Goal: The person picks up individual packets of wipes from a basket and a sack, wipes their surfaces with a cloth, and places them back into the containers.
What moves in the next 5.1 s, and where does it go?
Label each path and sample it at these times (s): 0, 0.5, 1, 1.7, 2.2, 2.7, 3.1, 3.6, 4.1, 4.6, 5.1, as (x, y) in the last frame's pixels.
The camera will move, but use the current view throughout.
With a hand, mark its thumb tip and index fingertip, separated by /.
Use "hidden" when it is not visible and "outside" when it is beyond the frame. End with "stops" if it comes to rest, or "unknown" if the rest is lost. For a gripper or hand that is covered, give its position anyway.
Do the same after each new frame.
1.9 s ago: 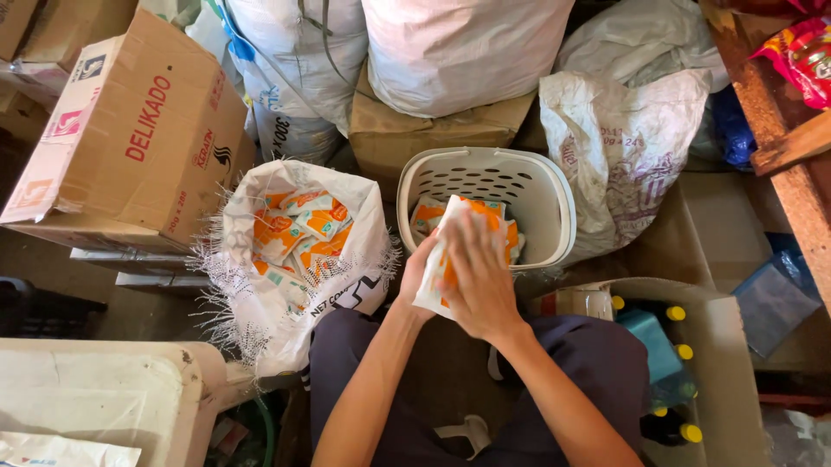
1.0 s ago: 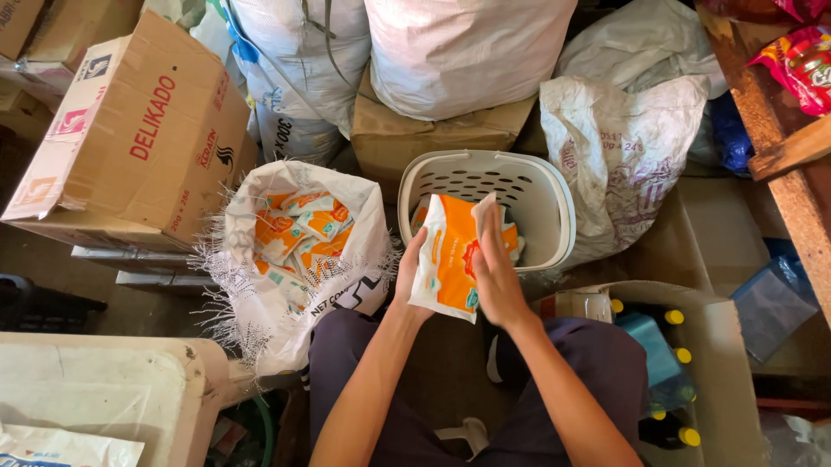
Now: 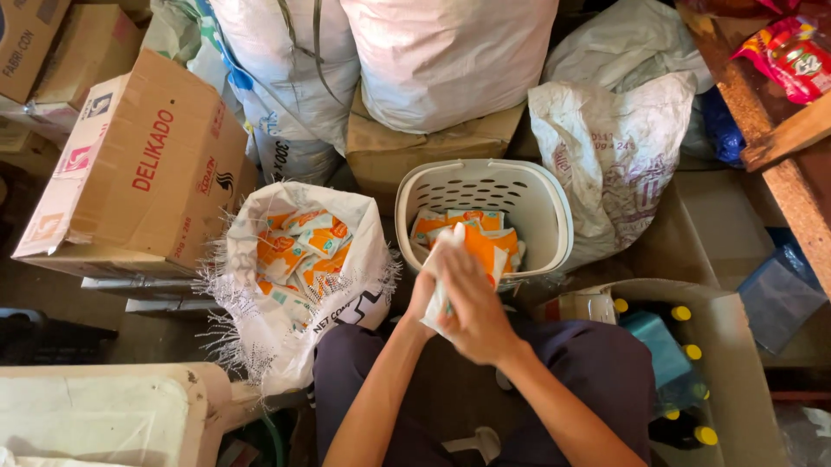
orange and white wipes packet: (465, 270) (446, 266) (429, 259) (431, 267) (446, 268) (439, 274) (447, 259) (419, 262) (436, 269) (436, 261) (434, 272)
small white cloth: (447, 246) (446, 234) (460, 254) (477, 278) (412, 304) (413, 292) (414, 283) (438, 256) (461, 231) (408, 293) (470, 245)
left hand: (437, 255)/(457, 265) (411, 238)/(454, 236) (415, 249)/(429, 234) (419, 236)/(458, 229) (420, 242)/(468, 243) (401, 238)/(462, 236) (399, 240)/(444, 235) (367, 241)/(430, 223) (392, 238)/(453, 230) (389, 238)/(445, 233) (404, 246)/(444, 244)
right hand: (431, 323)/(434, 255) (427, 317)/(438, 248) (456, 304)/(467, 259) (488, 272)/(479, 278) (407, 372)/(413, 296) (446, 287)/(461, 229) (414, 357)/(414, 274) (439, 297)/(442, 247) (431, 290)/(442, 230) (417, 373)/(406, 284) (425, 310)/(428, 239)

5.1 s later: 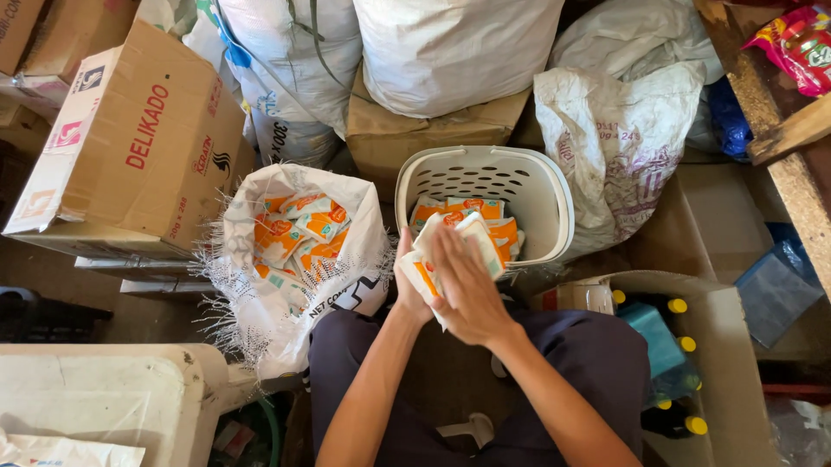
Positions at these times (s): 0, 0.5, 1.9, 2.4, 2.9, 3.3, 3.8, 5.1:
orange and white wipes packet: (435, 266) (425, 256) (448, 275) (435, 256) (507, 259) (519, 240) (475, 179) hidden
small white cloth: (473, 240) hidden hidden (499, 256) (522, 300) (543, 294) (510, 231) hidden
left hand: (404, 240)/(445, 238) (382, 235)/(433, 219) (421, 229)/(475, 238) (394, 220)/(445, 212) (522, 315)/(500, 227) (472, 246)/(476, 251) (403, 218)/(423, 228) (340, 195)/(352, 222)
right hand: (426, 305)/(430, 233) (449, 285)/(453, 240) (475, 258)/(469, 228) (518, 249)/(512, 234) (506, 247)/(511, 251) (551, 242)/(538, 242) (515, 181)/(509, 198) (299, 245)/(299, 234)

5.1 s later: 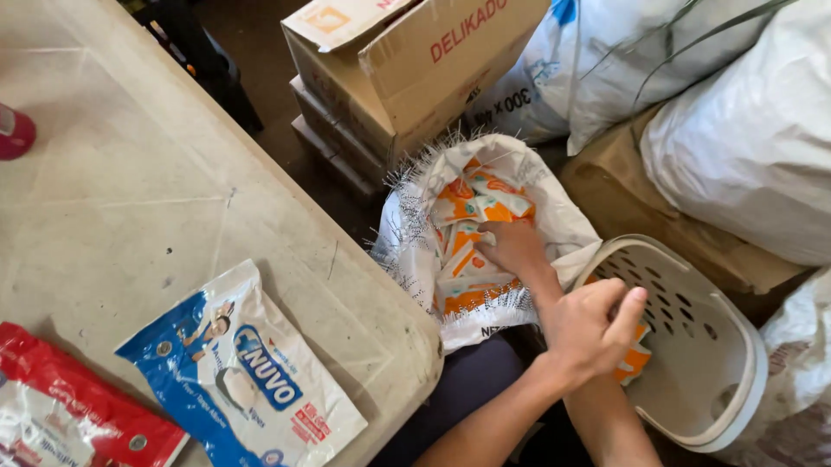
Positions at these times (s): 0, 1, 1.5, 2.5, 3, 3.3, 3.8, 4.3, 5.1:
small white cloth: hidden (714, 364) outside (692, 438) (677, 427) (723, 428) (668, 441) (725, 412) (757, 421)
orange and white wipes packet: (470, 253) (667, 309) (760, 406) (626, 394) (652, 402) (669, 419) (704, 430) (668, 409) (651, 418)
left hand: (640, 293)/(617, 320) (650, 323)/(616, 272) (711, 407)/(723, 392) (612, 354)/(670, 384) (625, 342)/(697, 384) (628, 345)/(707, 387) (686, 377)/(721, 389) (649, 357)/(685, 363) (663, 377)/(679, 389)
right hand: (478, 245)/(481, 232) (715, 332)/(735, 329) (786, 450)/(795, 446) (676, 464)/(673, 445) outside/(646, 425) outside/(709, 416) outside/(650, 435) (670, 456)/(705, 403) outside/(733, 406)

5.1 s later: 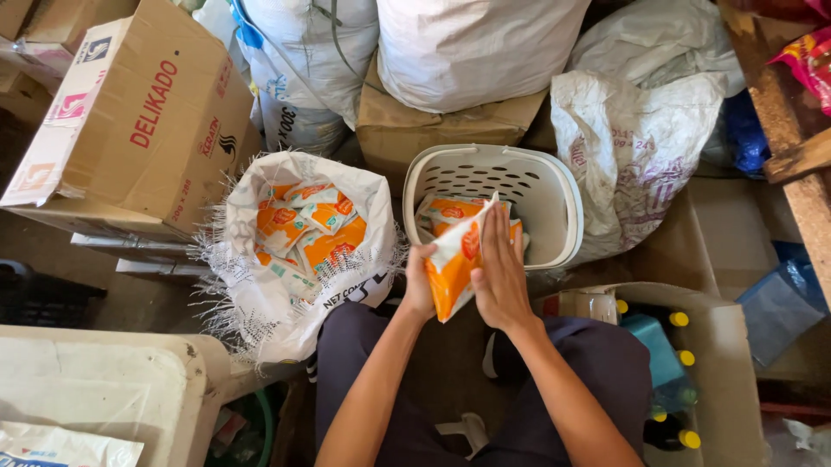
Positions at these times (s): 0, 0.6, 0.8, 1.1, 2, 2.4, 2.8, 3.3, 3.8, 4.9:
small white cloth: (491, 211) (501, 213) (467, 236) (482, 217) (440, 246) (480, 213) (446, 250) (447, 260) (526, 248) (618, 239)
orange and white wipes packet: (458, 261) (465, 260) (463, 263) (461, 268) (465, 258) (451, 261) (458, 258) (443, 249) (446, 237) (467, 242)
left hand: (438, 228)/(467, 227) (461, 228)/(479, 229) (458, 233)/(478, 239) (463, 237)/(479, 239) (422, 221)/(460, 212) (438, 231)/(459, 221) (431, 229)/(444, 229) (404, 231)/(428, 221) (398, 236)/(423, 220) (463, 228)/(459, 206)
right hand: (469, 275)/(484, 212) (473, 263)/(494, 214) (448, 312)/(454, 235) (460, 267)/(478, 215) (433, 323)/(426, 240) (460, 266)/(478, 213) (427, 331)/(436, 253) (433, 302)/(444, 256) (539, 244)/(536, 235) (617, 245)/(619, 242)

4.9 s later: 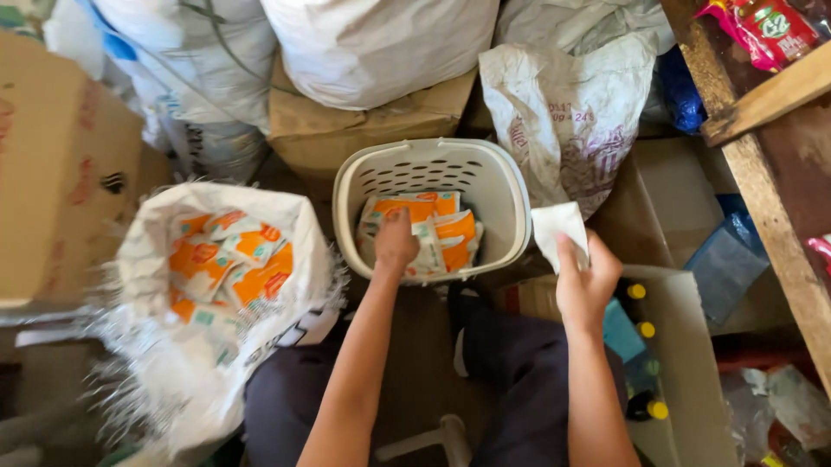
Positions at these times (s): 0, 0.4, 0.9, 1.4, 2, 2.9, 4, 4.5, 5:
small white cloth: (560, 235) (556, 251) (533, 238) hidden hidden hidden hidden (396, 256) (400, 246)
orange and white wipes packet: (418, 250) (402, 252) (418, 219) (435, 263) (416, 261) (400, 261) (405, 265) (414, 259) (408, 278)
left hand: (412, 237)/(404, 214) (407, 234)/(405, 220) (400, 221)/(399, 208) (371, 256)/(406, 237) (352, 249)/(405, 248) (352, 241)/(399, 233) (361, 248)/(400, 237) (358, 255)/(395, 246) (364, 259)/(399, 235)
right hand: (560, 241)/(561, 237) (559, 255)/(558, 250) (533, 241)/(534, 227) (371, 343)/(380, 278) (364, 370)/(361, 280) (406, 267)/(412, 219) (401, 279)/(413, 226) (374, 310)/(390, 244) (433, 269)/(427, 227)

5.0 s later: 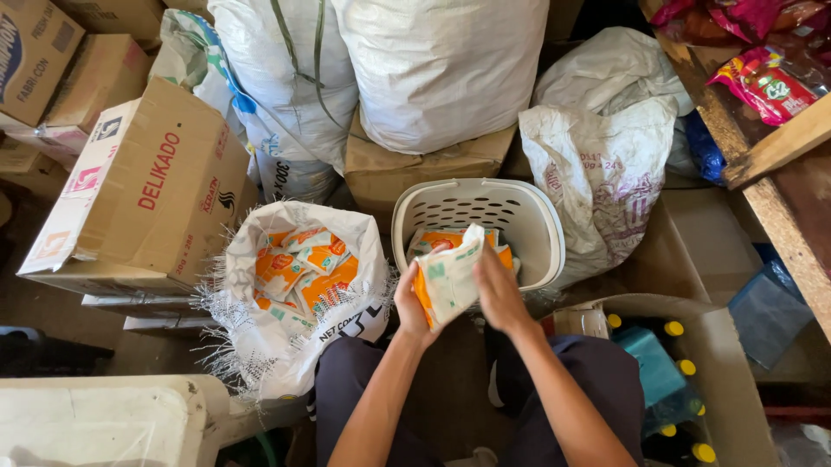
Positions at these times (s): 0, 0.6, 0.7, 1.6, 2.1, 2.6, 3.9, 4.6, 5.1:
small white cloth: (444, 245) (448, 236) (458, 235) hidden hidden hidden hidden (489, 247) (478, 314)
orange and white wipes packet: (448, 276) (436, 278) (437, 278) (435, 272) (440, 273) (448, 269) (439, 250) (462, 268) (508, 250)
left hand: (412, 255)/(441, 241) (408, 254)/(438, 249) (405, 254)/(437, 248) (397, 255)/(431, 250) (385, 252)/(441, 245) (441, 248)/(407, 242) (401, 247)/(429, 246) (441, 254)/(445, 258) (421, 264)/(444, 280)
right hand: (471, 267)/(467, 234) (431, 281)/(439, 237) (441, 276)/(452, 239) (451, 274)/(457, 249) (444, 269)/(451, 233) (461, 267)/(459, 260) (405, 321)/(414, 271) (479, 252)/(478, 264) (474, 290)/(468, 294)

